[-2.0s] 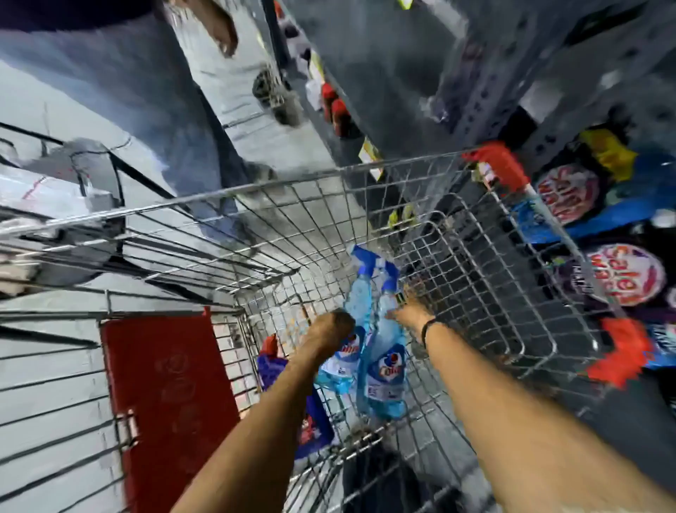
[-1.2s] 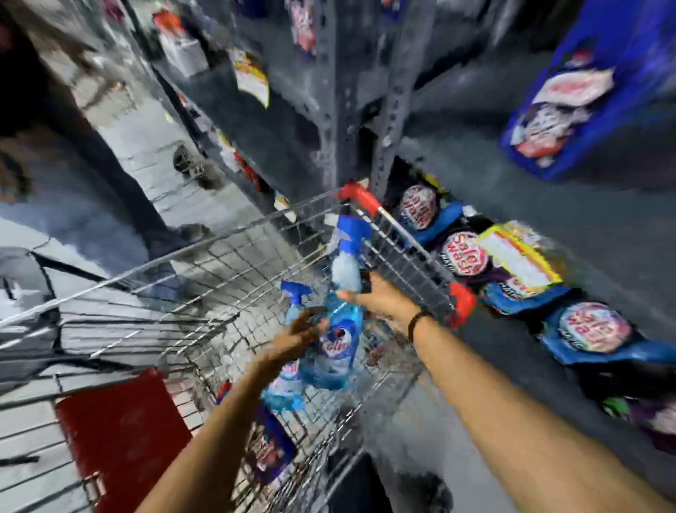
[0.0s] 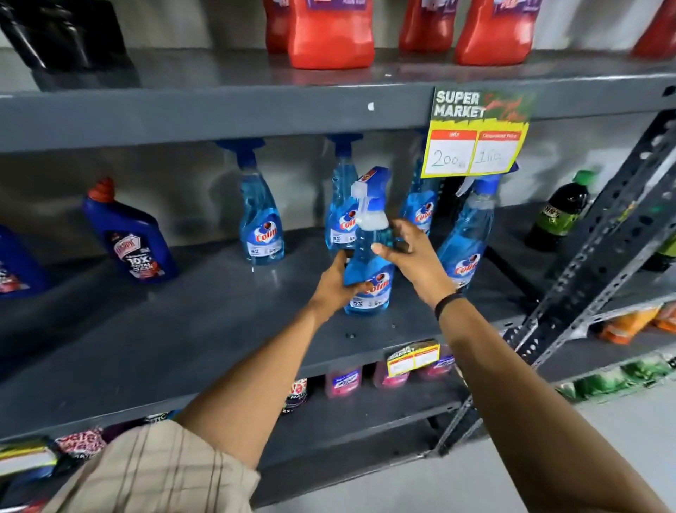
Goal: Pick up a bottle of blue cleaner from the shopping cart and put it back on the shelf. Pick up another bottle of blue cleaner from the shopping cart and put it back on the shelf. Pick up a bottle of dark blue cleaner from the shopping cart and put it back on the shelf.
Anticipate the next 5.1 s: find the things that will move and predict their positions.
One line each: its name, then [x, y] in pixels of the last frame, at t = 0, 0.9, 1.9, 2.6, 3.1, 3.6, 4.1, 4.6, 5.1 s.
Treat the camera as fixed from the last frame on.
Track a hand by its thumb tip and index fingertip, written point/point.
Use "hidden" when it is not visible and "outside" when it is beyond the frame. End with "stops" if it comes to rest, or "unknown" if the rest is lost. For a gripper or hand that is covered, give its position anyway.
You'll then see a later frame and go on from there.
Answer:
light blue Colin spray bottle: outside outside outside [36, 399] [268, 265] stops
left hand: [368, 286]/[356, 258] outside outside [38, 474]/[16, 434] [262, 306]/[248, 279] [207, 316]/[203, 299] outside outside outside
right hand: [373, 248]/[380, 227] outside outside [17, 455]/[65, 384] [263, 291]/[287, 259] [272, 301]/[302, 276] outside outside outside

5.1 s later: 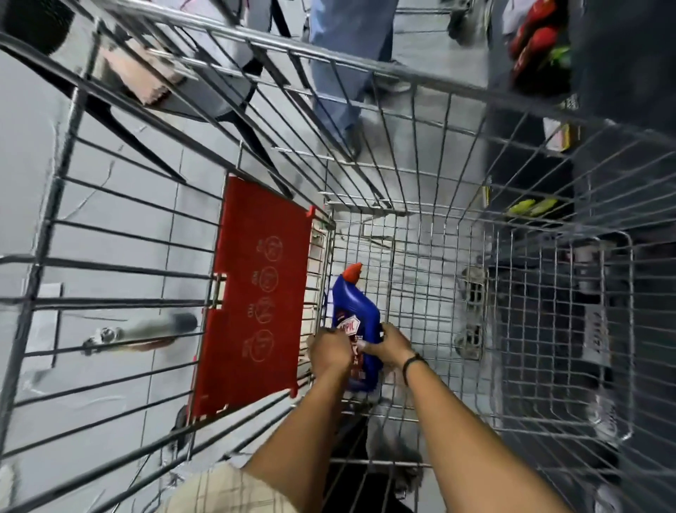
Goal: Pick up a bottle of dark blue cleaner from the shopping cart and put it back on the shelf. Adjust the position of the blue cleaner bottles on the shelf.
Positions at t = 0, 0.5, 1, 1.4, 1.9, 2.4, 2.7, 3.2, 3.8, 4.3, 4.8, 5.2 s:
dark blue Harpic bottle with red cap: [356, 330] [476, 354] hidden hidden hidden hidden hidden hidden hidden hidden hidden hidden
left hand: [335, 331]/[337, 338] [461, 345]/[451, 352] unknown
right hand: [356, 345]/[367, 335] [486, 375]/[485, 354] unknown

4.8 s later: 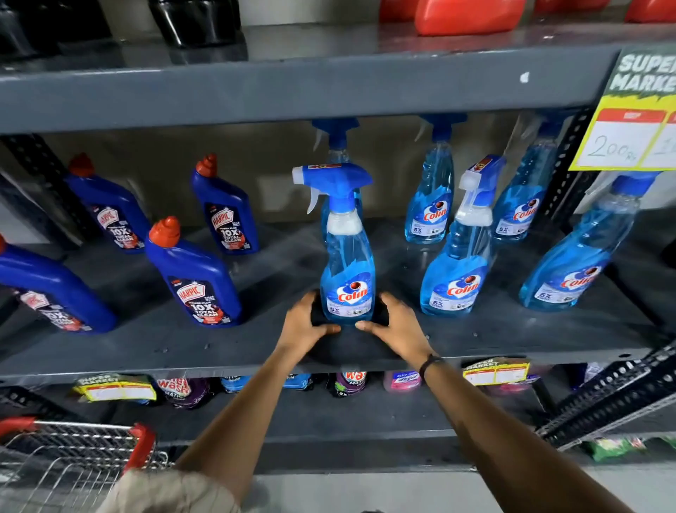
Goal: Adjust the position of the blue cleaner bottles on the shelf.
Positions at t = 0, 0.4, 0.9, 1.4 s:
left hand: [337, 329]/[324, 296] [408, 340]/[405, 314] [440, 316]/[421, 287] [450, 316]/[431, 284]
right hand: [356, 323]/[369, 297] [461, 310]/[483, 315] [451, 315]/[463, 285] [461, 314]/[471, 283]

